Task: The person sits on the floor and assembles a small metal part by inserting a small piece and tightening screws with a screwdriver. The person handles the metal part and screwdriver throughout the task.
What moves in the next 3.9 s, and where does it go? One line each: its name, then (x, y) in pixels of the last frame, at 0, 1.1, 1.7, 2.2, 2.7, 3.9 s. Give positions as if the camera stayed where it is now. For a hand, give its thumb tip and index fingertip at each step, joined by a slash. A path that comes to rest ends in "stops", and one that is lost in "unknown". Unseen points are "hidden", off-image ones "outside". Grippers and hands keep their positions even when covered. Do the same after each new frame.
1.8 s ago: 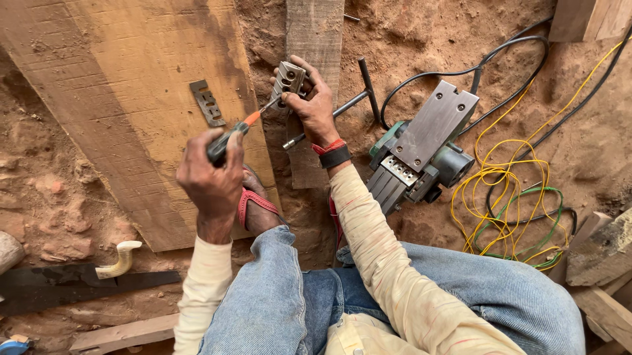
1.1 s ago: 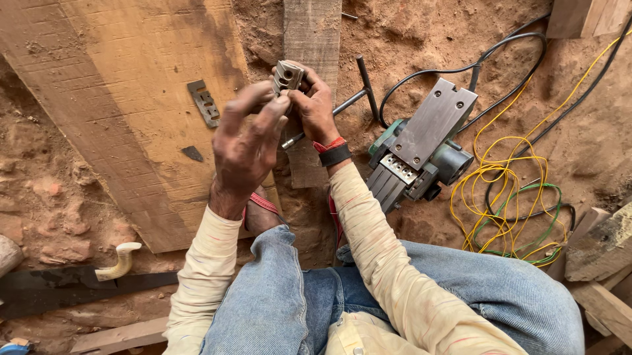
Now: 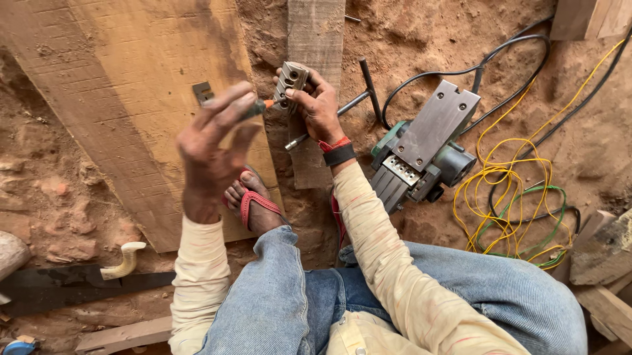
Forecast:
green and orange screwdriver: (257, 107) (245, 113) (238, 115) (242, 117) (262, 118) (251, 120)
left hand: (261, 121)/(252, 98) (245, 112)/(222, 106) (235, 113)/(209, 106) (240, 119)/(217, 114) (274, 139)/(259, 113) (255, 125)/(232, 115)

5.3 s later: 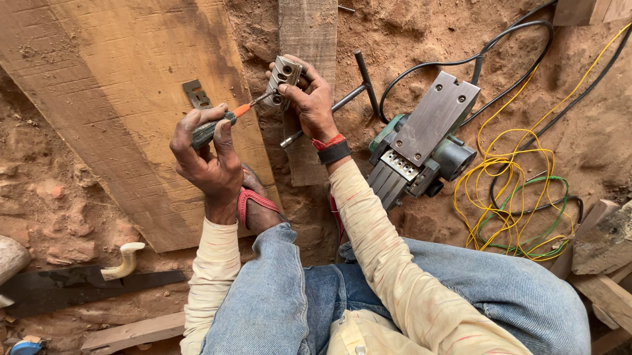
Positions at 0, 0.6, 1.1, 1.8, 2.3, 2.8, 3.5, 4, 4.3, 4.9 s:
green and orange screwdriver: (231, 117) (233, 116) (256, 116) (249, 118) (247, 118) (256, 113) (248, 98) (258, 104) (256, 108) (204, 121)
left hand: (227, 122)/(196, 114) (231, 123)/(203, 115) (264, 122)/(248, 113) (256, 122)/(239, 115) (263, 119)/(223, 104) (267, 114)/(247, 98) (261, 98)/(231, 81) (259, 109)/(252, 95) (267, 115)/(258, 104) (171, 119)/(122, 106)

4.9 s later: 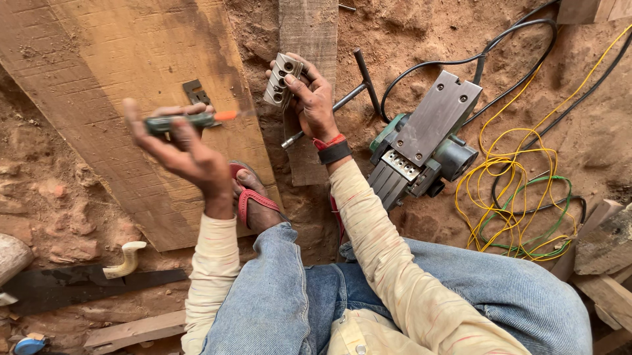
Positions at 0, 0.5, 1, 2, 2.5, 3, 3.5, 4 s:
green and orange screwdriver: (205, 119) (253, 104) (262, 104) (261, 103) (229, 185) (233, 198) (209, 87) (217, 84)
left hand: (172, 116)/(123, 104) (282, 90)/(260, 74) (284, 80)/(269, 66) (284, 80)/(270, 66) (228, 154)/(208, 130) (244, 202)/(203, 155) (233, 73)/(136, 67) (241, 71)/(145, 62)

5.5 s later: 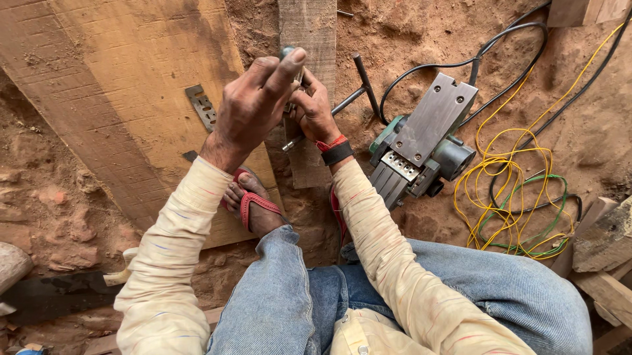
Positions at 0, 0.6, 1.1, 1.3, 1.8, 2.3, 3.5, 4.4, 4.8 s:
green and orange screwdriver: (287, 56) (201, 90) (275, 99) (277, 101) (283, 95) (270, 94) (233, 78) stops
metal blade holder with holes: (293, 87) (284, 84) (288, 82) (286, 79) (285, 77) (284, 78) (281, 80) (286, 84) (285, 84)
left hand: (303, 77)/(300, 48) (215, 82)/(132, 52) (285, 83)/(274, 80) (280, 79)/(270, 80) (286, 73)/(270, 81) (277, 73)/(267, 67) (259, 70)/(246, 51) (247, 73)/(191, 48) (247, 71)/(195, 45)
right hand: (282, 84)/(280, 50) (291, 93)/(283, 58) (307, 73)/(286, 50) (305, 74)/(286, 50) (305, 77)/(288, 50) (303, 77)/(288, 54) (291, 86)/(285, 60) (287, 88)/(288, 62) (287, 88)/(286, 63)

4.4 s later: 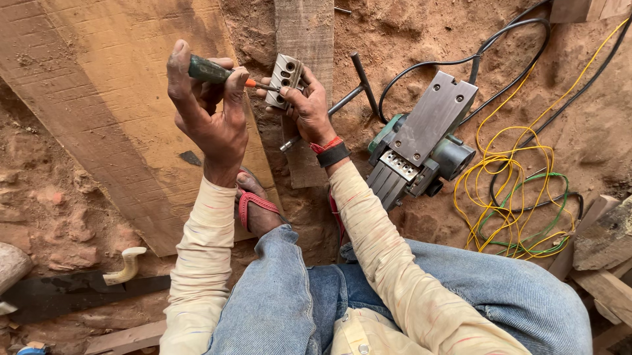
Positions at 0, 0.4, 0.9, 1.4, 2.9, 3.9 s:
green and orange screwdriver: (230, 77) (232, 78) (237, 81) hidden hidden (260, 98)
left hand: (242, 72)/(184, 48) (243, 70)/(188, 45) (250, 72)/(196, 48) (290, 92)/(280, 70) (286, 94)/(286, 78) (279, 89)/(270, 73)

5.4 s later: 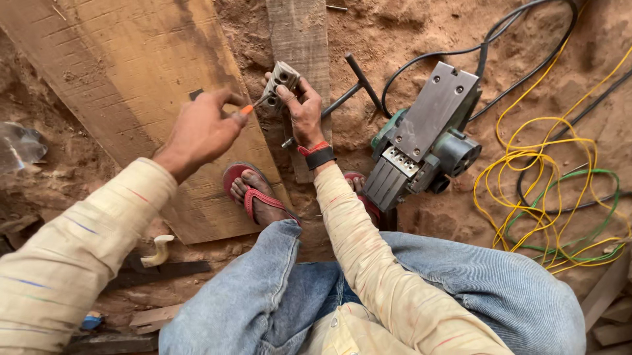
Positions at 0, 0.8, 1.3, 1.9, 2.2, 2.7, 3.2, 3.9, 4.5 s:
green and orange screwdriver: (240, 114) (247, 109) (262, 115) (258, 116) (257, 111) (256, 118) (243, 126) (255, 115) (257, 112)
metal blade holder with holes: (279, 85) (294, 84) (294, 92) (294, 92) (292, 89) (290, 92) (290, 89) stops
left hand: (245, 114)/(245, 106) (247, 115)/(253, 105) (253, 135)/(252, 118) (245, 135)/(249, 115) (248, 129)/(255, 106) (245, 141)/(252, 120) (243, 125)/(246, 119) (251, 128)/(255, 100) (240, 134)/(248, 109)
right hand: (280, 84)/(277, 63) (289, 78)/(294, 61) (291, 89)/(298, 71) (290, 88)/(296, 72) (289, 83)/(294, 66) (285, 88)/(290, 73) (283, 83)/(289, 67) stops

